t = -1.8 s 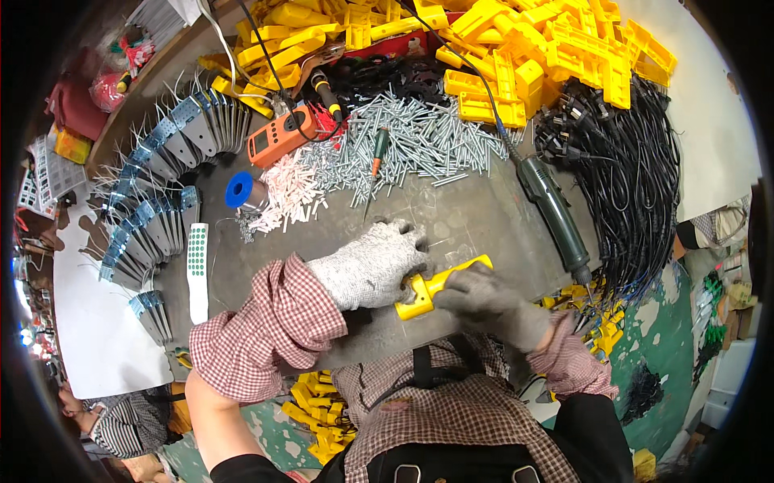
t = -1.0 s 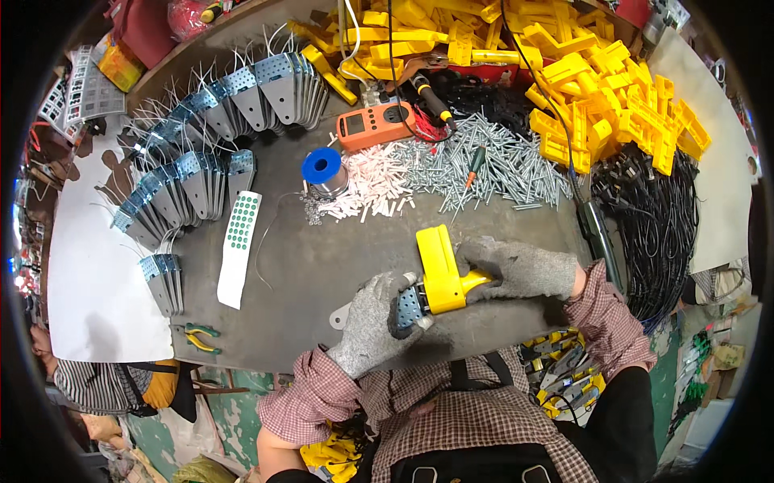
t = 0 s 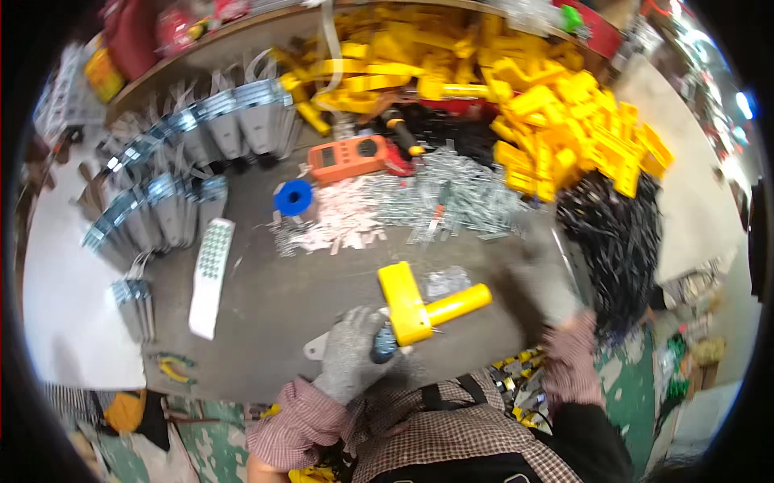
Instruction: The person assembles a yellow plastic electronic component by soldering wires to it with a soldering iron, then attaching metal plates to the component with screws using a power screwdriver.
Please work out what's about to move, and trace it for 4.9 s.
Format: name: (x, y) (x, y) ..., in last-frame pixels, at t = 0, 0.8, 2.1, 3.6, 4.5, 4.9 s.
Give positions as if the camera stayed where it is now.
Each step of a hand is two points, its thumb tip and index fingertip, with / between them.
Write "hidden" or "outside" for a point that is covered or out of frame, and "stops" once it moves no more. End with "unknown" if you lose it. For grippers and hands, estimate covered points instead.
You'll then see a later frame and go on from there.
yellow plastic handle housing: (415, 312) (422, 313) (428, 310) stops
dark green power screwdriver: (571, 260) (535, 271) (525, 265) stops
left hand: (410, 349)/(387, 312) (420, 350)/(403, 310) (312, 271)/(307, 248) (319, 249)/(314, 238) (399, 334)/(388, 322) (391, 328)/(386, 319)
right hand: (507, 272)/(518, 235) (574, 249)/(561, 239) (562, 243)/(546, 223) (561, 244)/(546, 224) (574, 246)/(553, 238) (570, 248)/(553, 232)

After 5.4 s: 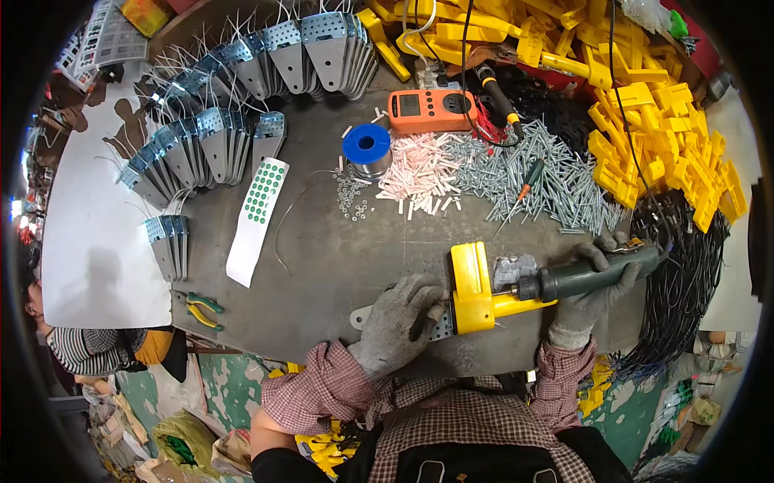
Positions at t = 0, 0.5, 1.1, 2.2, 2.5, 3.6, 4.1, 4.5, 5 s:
yellow plastic handle housing: (479, 298) (476, 299) (476, 300) (469, 303) (470, 302) (465, 304) stops
metal plate with perforated blue bracket: (403, 320) (401, 319) (398, 318) (393, 321) (392, 319) (389, 318) stops
dark green power screwdriver: (588, 275) (585, 277) (585, 274) (581, 280) (580, 282) (576, 296) (576, 294) (570, 297) (571, 307)
left hand: (436, 307)/(440, 292) (437, 313)/(438, 299) (436, 315)/(435, 293) (429, 318)/(429, 304) (432, 321)/(433, 304) (419, 333)/(415, 328) (430, 340)/(422, 329) (432, 338)/(424, 328) (431, 343)/(424, 335)
right hand: (636, 270)/(623, 241) (635, 269)/(618, 247) (632, 266)/(618, 242) (633, 272)/(614, 253) (633, 273)/(616, 253) (632, 296)/(618, 273) (628, 295)/(614, 273) (626, 297)/(611, 275) (626, 309)/(607, 289)

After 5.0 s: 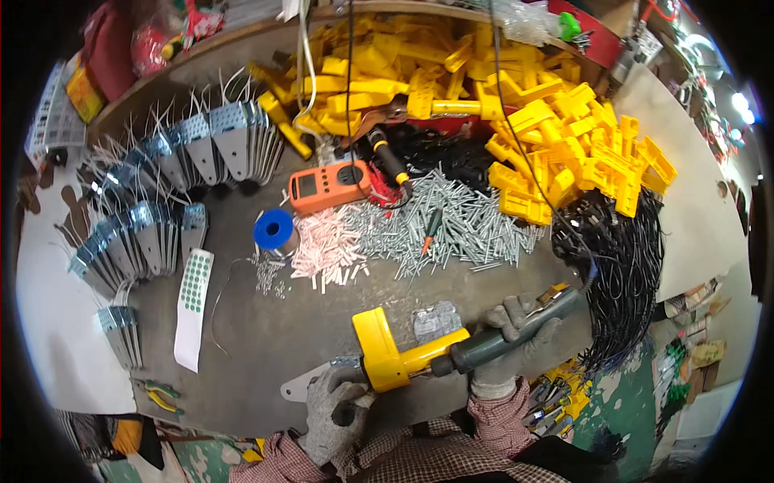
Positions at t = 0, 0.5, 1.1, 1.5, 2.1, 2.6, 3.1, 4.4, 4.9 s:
yellow plastic handle housing: (389, 359) (404, 348) (404, 351) (401, 378) stops
metal plate with perforated blue bracket: (322, 380) (336, 390) (372, 371) (353, 386) stops
dark green power screwdriver: (508, 334) (553, 264) (565, 280) stops
black power cord: hidden hidden hidden hidden (497, 253) (481, 246) (484, 237) (486, 244) (496, 233)
left hand: (374, 397)/(365, 392) (344, 377)/(328, 358) (349, 261)/(340, 242) (332, 314)/(337, 308) (343, 369)/(344, 359) (340, 362)/(334, 343) (360, 315)/(367, 300) (376, 330)/(373, 313) (360, 279)/(372, 260)
right hand: (562, 321)/(534, 310) (569, 264)/(569, 252) (436, 345)/(413, 336) (648, 219)/(653, 218) (531, 244)/(539, 221) (432, 336)/(417, 318) (396, 306)/(393, 302) (403, 330)/(387, 313) (412, 281)/(395, 276)

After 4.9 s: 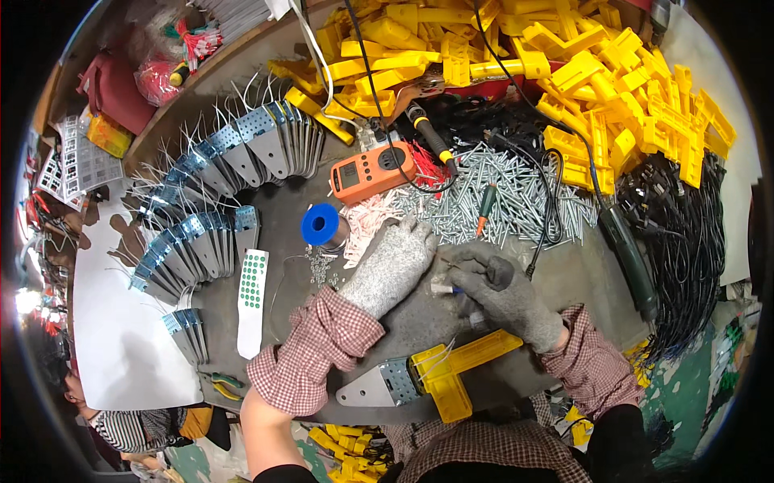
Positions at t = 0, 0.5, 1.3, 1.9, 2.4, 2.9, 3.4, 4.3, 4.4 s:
small red indicator light with leads: hidden hidden hidden hidden hidden (454, 274) (445, 305) hidden hidden
left hand: (413, 264)/(424, 244) (398, 320)/(397, 301) (433, 334)/(431, 322) (375, 311)/(378, 312) (423, 209)/(436, 192) (439, 319)/(466, 295) (422, 370)/(442, 343) (454, 386)/(444, 365) (450, 396)/(446, 378)
right hand: (460, 270)/(445, 263) (445, 335)/(444, 317) (441, 328)/(417, 311) (452, 321)/(443, 293) (450, 296)/(451, 311) (461, 255)/(445, 265) (452, 281)/(448, 286) (463, 348)/(456, 329) (458, 342)/(457, 325)

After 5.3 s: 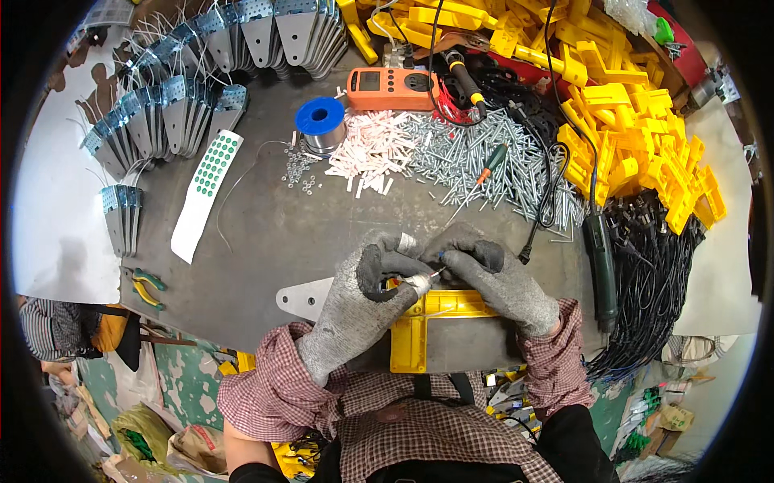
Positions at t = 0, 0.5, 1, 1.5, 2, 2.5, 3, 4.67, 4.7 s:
small red indicator light with leads: hidden hidden hidden hidden hidden (430, 284) hidden (420, 263) (420, 263)
left hand: (419, 288)/(416, 265) (425, 286)/(421, 260) (421, 303)/(436, 288) (424, 302)/(434, 270) (420, 284)/(432, 241) (417, 282)/(418, 246) (419, 283)/(427, 258) (426, 312)/(424, 282) (425, 313)/(422, 285)
right hand: (446, 253)/(434, 260) (438, 278)/(435, 270) (439, 284)/(434, 276) (438, 287)/(436, 279) (443, 284)/(438, 263) (442, 296)/(441, 282) (456, 299)/(441, 267) (478, 273)/(467, 265) (474, 272)/(461, 266)

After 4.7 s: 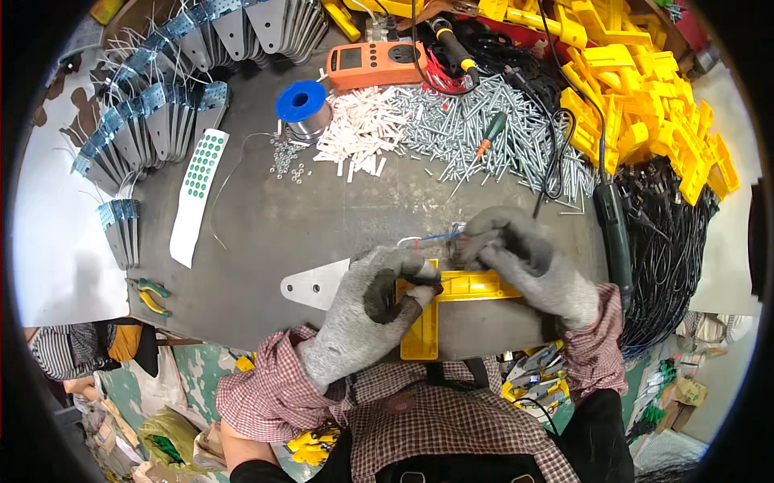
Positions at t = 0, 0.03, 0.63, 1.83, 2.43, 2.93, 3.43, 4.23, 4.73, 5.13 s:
black power cord: (553, 169) (550, 168) (553, 169) (543, 176) (549, 173) (537, 159) (556, 150) stops
black and yellow soldering iron: (453, 47) (453, 47) (453, 47) (453, 47) (453, 47) (453, 47) (456, 47) (490, 137) (487, 137) (511, 132)
strand of solder wire: (223, 185) (223, 185) (223, 185) (223, 185) (223, 185) hidden hidden (334, 207) (319, 203) (317, 203)
left hand: (426, 298)/(421, 266) (425, 300)/(420, 269) (427, 285)/(419, 269) (433, 293)/(422, 245) (417, 301)/(456, 278) (417, 293)/(440, 271) (304, 247)/(314, 207) (383, 229)/(395, 198) (399, 233)/(400, 201) (394, 272)/(389, 216)
right hand: (480, 254)/(467, 245) (475, 253)/(461, 247) (447, 279)/(443, 261) (446, 276)/(438, 263) (445, 287)/(439, 267) (439, 280)/(432, 255) (490, 86)/(486, 40) (506, 99)/(485, 109) (505, 96)/(485, 107) (527, 93)/(504, 101)

